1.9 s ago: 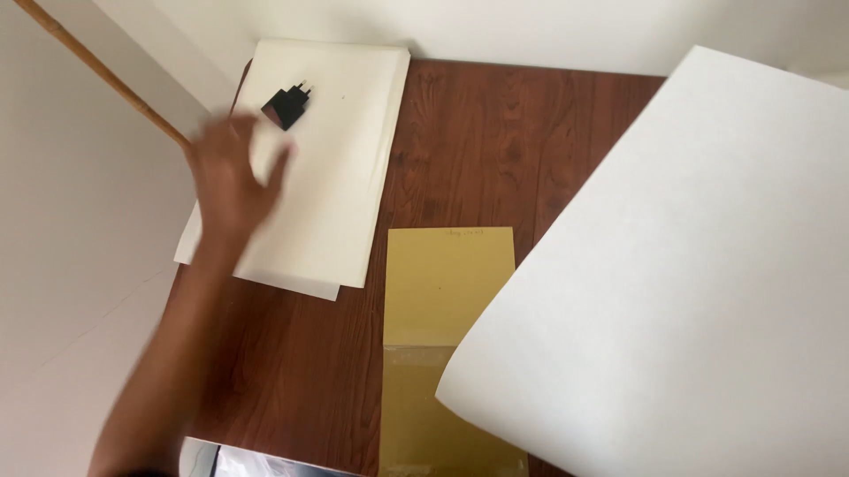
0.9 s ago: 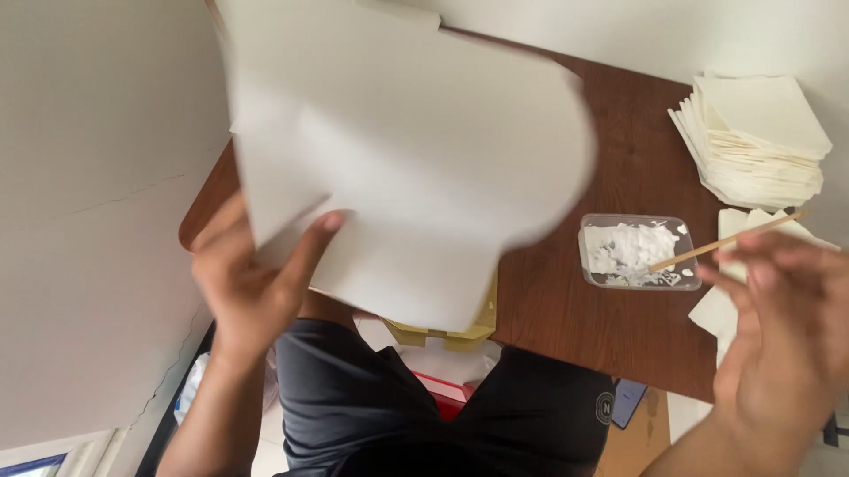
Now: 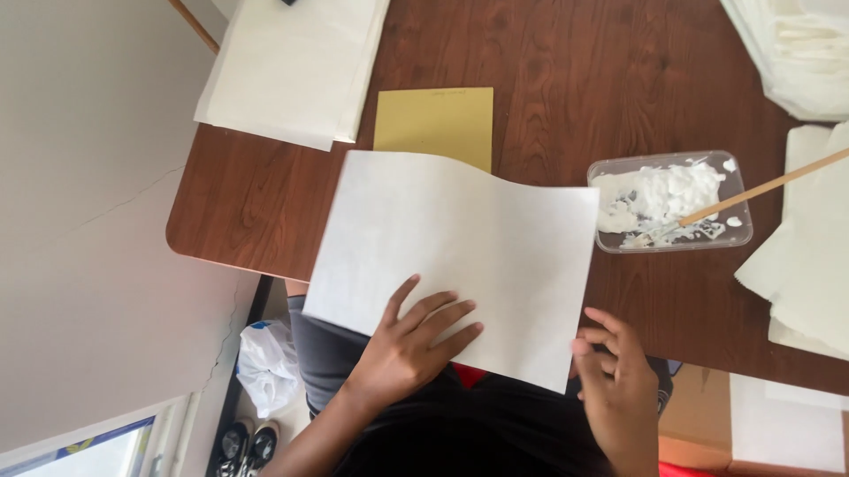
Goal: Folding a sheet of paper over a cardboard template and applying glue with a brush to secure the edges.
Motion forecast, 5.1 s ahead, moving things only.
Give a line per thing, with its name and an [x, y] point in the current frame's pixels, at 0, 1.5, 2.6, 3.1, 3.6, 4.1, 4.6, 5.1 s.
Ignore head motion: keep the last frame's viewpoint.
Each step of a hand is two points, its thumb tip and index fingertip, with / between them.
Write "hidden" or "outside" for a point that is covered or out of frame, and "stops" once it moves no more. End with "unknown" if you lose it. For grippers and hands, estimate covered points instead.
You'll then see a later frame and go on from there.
white sheet of paper: [454, 265] [439, 258] [430, 230] [430, 230] [430, 230] [464, 220] [381, 221] [415, 222]
yellow cardboard template: [434, 129] [436, 126] hidden hidden hidden [347, 152] [511, 152] [575, 176]
clear plastic glue tub with brush: [669, 201] [669, 201] [660, 202] [676, 190] [692, 188] stops
left hand: [458, 327]/[478, 329] [368, 310]/[387, 313] unknown
right hand: [572, 341]/[586, 313] [564, 292]/[556, 286] [586, 252]/[654, 261] [614, 245]/[687, 245] [684, 272]/[681, 268] [515, 280]/[520, 221] [557, 264]/[581, 229] [599, 277]/[618, 255]

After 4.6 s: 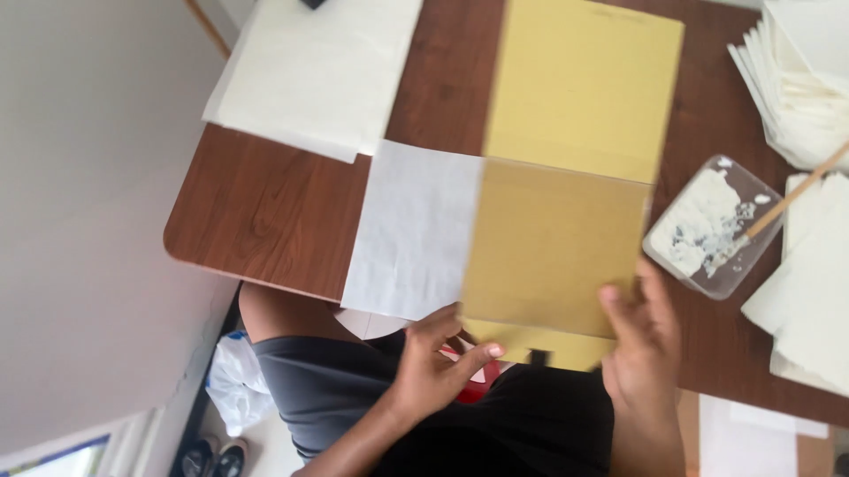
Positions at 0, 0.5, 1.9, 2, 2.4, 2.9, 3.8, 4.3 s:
white sheet of paper: [431, 238] [455, 240] [456, 250] stops
yellow cardboard template: [568, 179] [619, 207] [575, 185] [574, 185] [575, 186] [561, 193] [564, 190] [551, 187]
left hand: [490, 339]/[468, 355] [396, 277]/[334, 238] [343, 245]/[324, 221] [342, 246]/[327, 224] [342, 248]/[328, 228] [340, 247]/[330, 227] [345, 256]/[303, 219] [345, 246]/[305, 207]
right hand: [610, 292]/[625, 258] [651, 307]/[663, 285] [615, 266]/[630, 243] [618, 264]/[630, 241] [627, 267]/[633, 245] [601, 274]/[627, 250] [540, 298]/[550, 279] [527, 317]/[534, 268]

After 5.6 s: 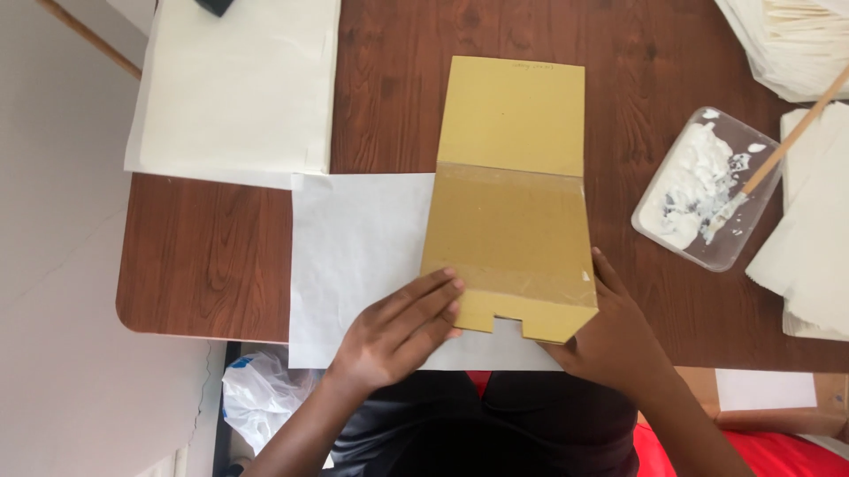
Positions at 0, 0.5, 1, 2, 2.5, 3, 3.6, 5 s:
white sheet of paper: [405, 258] [425, 271] [428, 273] [432, 276] [434, 279] [435, 282] [437, 283] [517, 274]
left hand: [466, 324]/[458, 311] [476, 343]/[471, 330] [460, 330]/[449, 323] [385, 280]/[371, 222] [384, 280]/[371, 223] [307, 332]/[317, 332] [328, 361]/[328, 404] [528, 302]/[519, 287]
right hand: [530, 330]/[536, 282] [585, 326]/[556, 285] [583, 294]/[581, 269] [517, 335]/[524, 274] [525, 338]/[528, 276] [525, 341]/[529, 278] [523, 342]/[529, 281] [592, 296]/[595, 270]

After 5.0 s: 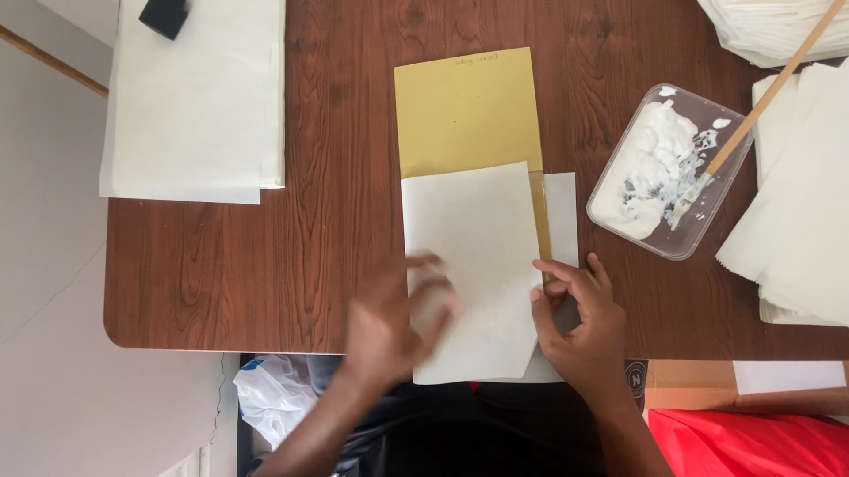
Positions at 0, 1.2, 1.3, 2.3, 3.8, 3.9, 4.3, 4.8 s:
white sheet of paper: [475, 272] [465, 274] [465, 272] [461, 342] [451, 357] [451, 354] [456, 363] [455, 362]
yellow cardboard template: [470, 146] [473, 145] [473, 141] [456, 200] [432, 237] [422, 239] [434, 243] [425, 243]
left hand: [459, 305]/[450, 290] [429, 240]/[417, 215] [429, 246]/[418, 219] [331, 282]/[315, 328] [351, 298]/[359, 310] [349, 298]/[353, 311] [362, 306]/[346, 332] [354, 304]/[344, 331]
right hand: [538, 292]/[537, 266] [531, 276]/[548, 275] [521, 271]/[545, 262] [549, 319]/[536, 291] [523, 335]/[509, 338] [527, 338]/[514, 345] [530, 339]/[513, 330] [523, 337]/[508, 330]

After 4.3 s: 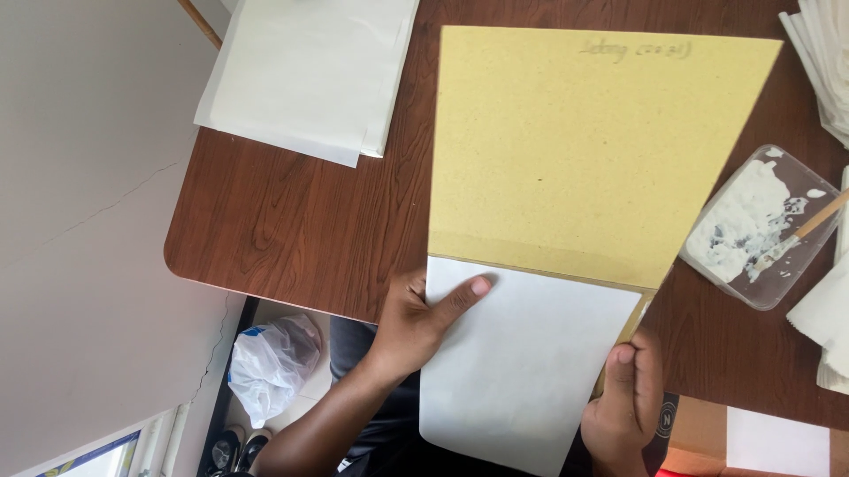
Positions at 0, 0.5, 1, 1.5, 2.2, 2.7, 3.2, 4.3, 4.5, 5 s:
white sheet of paper: [517, 364] [514, 362] [509, 364] [516, 351] [497, 236] [495, 219] [498, 207] [501, 237] [496, 241] [475, 247]
yellow cardboard template: [557, 238] [547, 237] [538, 240] [543, 220] [513, 118] [510, 116] [515, 123] stops
left hand: [485, 282]/[456, 304] [477, 278]/[454, 303] [486, 284]/[490, 260] [502, 255]/[491, 262] [481, 152]/[433, 123] [488, 175]/[484, 140] [487, 169]/[489, 136] [507, 203]/[499, 143] [503, 210]/[503, 143] [489, 226]/[498, 150]
right hand: [627, 352]/[603, 341] [619, 349]/[595, 340] [587, 341]/[585, 351] [600, 295]/[604, 299] [566, 165]/[573, 171] [557, 178]/[577, 149] [562, 186]/[556, 154] [574, 330]/[580, 317] [551, 350]/[581, 322] [532, 316]/[534, 296]

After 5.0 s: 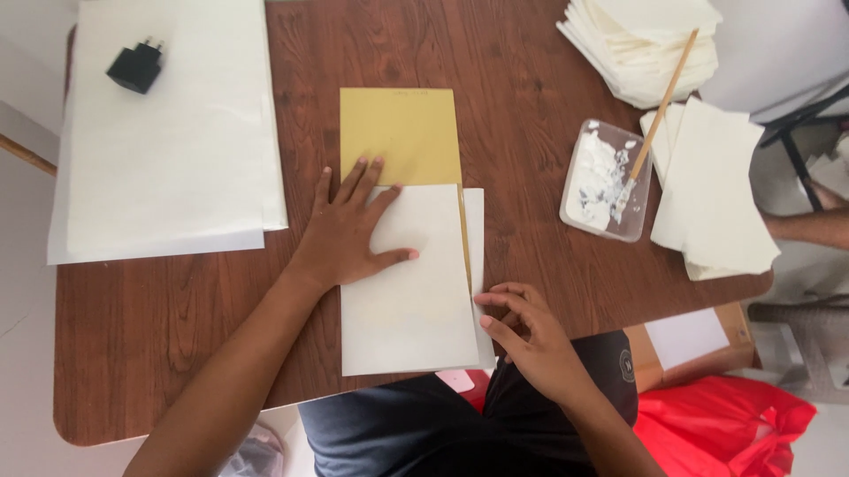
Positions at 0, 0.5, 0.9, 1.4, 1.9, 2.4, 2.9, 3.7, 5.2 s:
left hand: [416, 255]/[398, 186] [414, 267]/[404, 197] [420, 267]/[413, 196] [428, 266]/[423, 194] [438, 246]/[431, 184] [442, 246]/[432, 183] [445, 242]/[434, 180] [444, 241]/[437, 183] [455, 345]/[446, 273]
right hand: [484, 318]/[478, 300] [475, 247]/[481, 255] [484, 228]/[484, 253] [471, 229]/[475, 248] [472, 265]/[486, 276] [463, 267]/[478, 281] [457, 260]/[469, 273] [468, 263]/[463, 219] [465, 257]/[452, 237]

